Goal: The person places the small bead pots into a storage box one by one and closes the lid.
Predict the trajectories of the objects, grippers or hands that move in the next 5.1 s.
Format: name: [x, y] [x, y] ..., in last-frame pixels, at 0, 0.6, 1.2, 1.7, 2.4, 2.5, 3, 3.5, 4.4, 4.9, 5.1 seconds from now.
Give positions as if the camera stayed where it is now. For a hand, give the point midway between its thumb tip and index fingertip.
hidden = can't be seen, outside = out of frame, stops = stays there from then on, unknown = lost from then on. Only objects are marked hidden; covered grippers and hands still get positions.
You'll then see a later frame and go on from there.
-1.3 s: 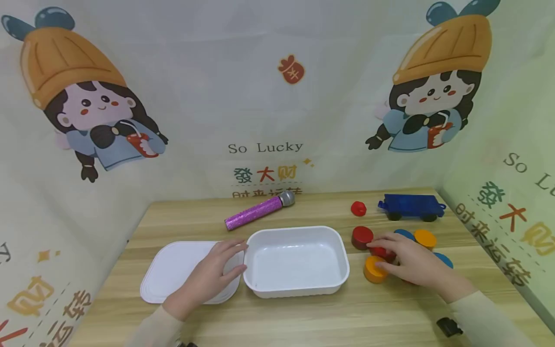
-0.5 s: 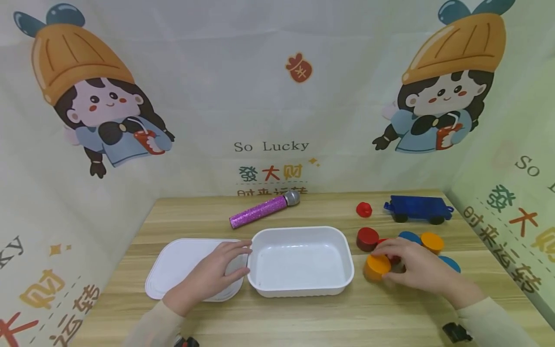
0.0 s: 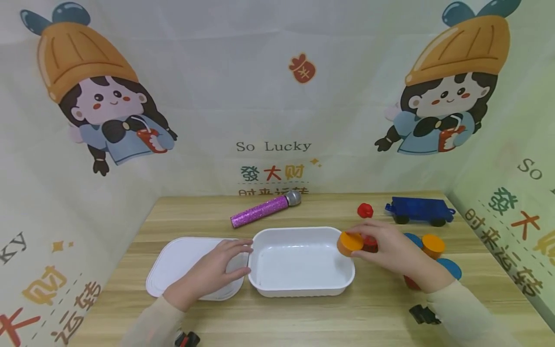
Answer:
round bead pot with orange lid: [349, 243] [295, 247] [271, 253] stops
square bead pot with red lid: [411, 282] [411, 282] [411, 282] [411, 282] [411, 282] [411, 282] [411, 282] [411, 282] [418, 274] [416, 275] [410, 271]
right hand: [337, 239] [285, 242] [262, 247] [259, 248] [288, 244] [293, 243] [329, 237] [377, 246] [401, 270] [401, 271] [395, 266]

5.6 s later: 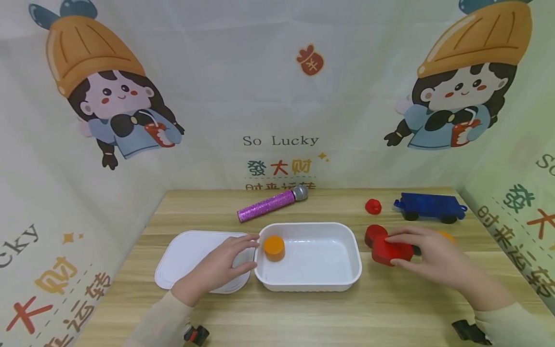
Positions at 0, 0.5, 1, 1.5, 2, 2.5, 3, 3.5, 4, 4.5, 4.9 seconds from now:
square bead pot with red lid: [387, 251] [339, 249] [304, 262] [284, 267] [275, 270] stops
right hand: [373, 247] [330, 247] [296, 259] [278, 262] [270, 265] [279, 262] [318, 245] [358, 243] [380, 243] [388, 244] [390, 245]

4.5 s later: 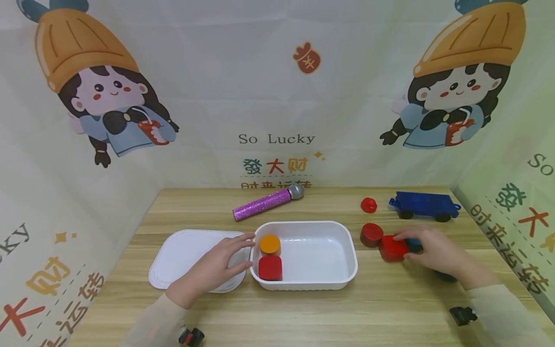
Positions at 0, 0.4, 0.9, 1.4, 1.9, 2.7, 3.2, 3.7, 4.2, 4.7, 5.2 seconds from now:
square bead pot with red lid: [394, 249] [396, 249] [394, 248] [373, 234] [327, 240] [294, 243] stops
right hand: [383, 242] [385, 243] [383, 245] [365, 234] [323, 239] [289, 240] [288, 240] [304, 231] [345, 220] [355, 224] [357, 232]

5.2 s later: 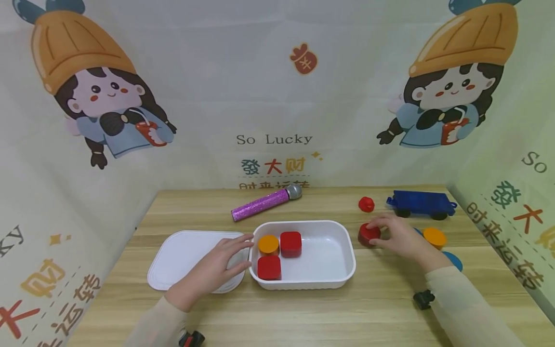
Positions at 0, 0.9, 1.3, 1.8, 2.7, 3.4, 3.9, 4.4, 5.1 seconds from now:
round bead pot with red lid: [369, 234] [367, 225] [347, 234] [316, 260] [293, 267] stops
right hand: [355, 231] [355, 225] [336, 236] [306, 257] [286, 264] [304, 256] [337, 245] [373, 242] [417, 251]

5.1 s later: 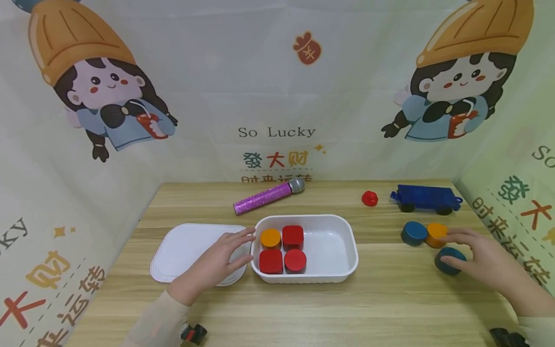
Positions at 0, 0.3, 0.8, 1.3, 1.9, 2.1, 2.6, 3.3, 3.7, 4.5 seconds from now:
round bead pot with blue lid: [450, 260] [450, 260] [450, 261] [424, 258] [380, 238] [367, 231] [337, 229] [318, 239] stops
right hand: [421, 246] [428, 253] [428, 256] [404, 253] [365, 235] [354, 229] [326, 228] [308, 235] [305, 236] [338, 224]

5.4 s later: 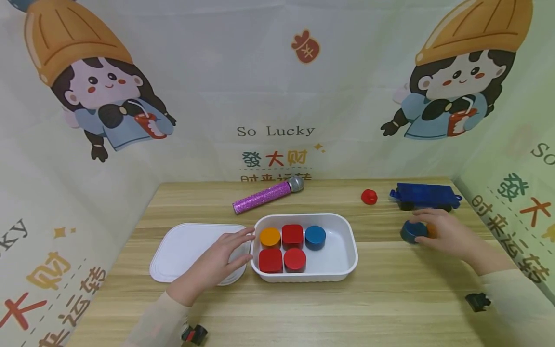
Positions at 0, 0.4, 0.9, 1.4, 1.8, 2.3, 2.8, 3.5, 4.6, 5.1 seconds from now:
round bead pot with blue lid: [414, 231] [414, 231] [414, 232] [392, 231] [368, 232] [337, 248] [322, 258] [318, 259] stops
right hand: [395, 228] [395, 230] [395, 230] [376, 231] [355, 232] [327, 246] [313, 256] [310, 257] [401, 223] [409, 227]

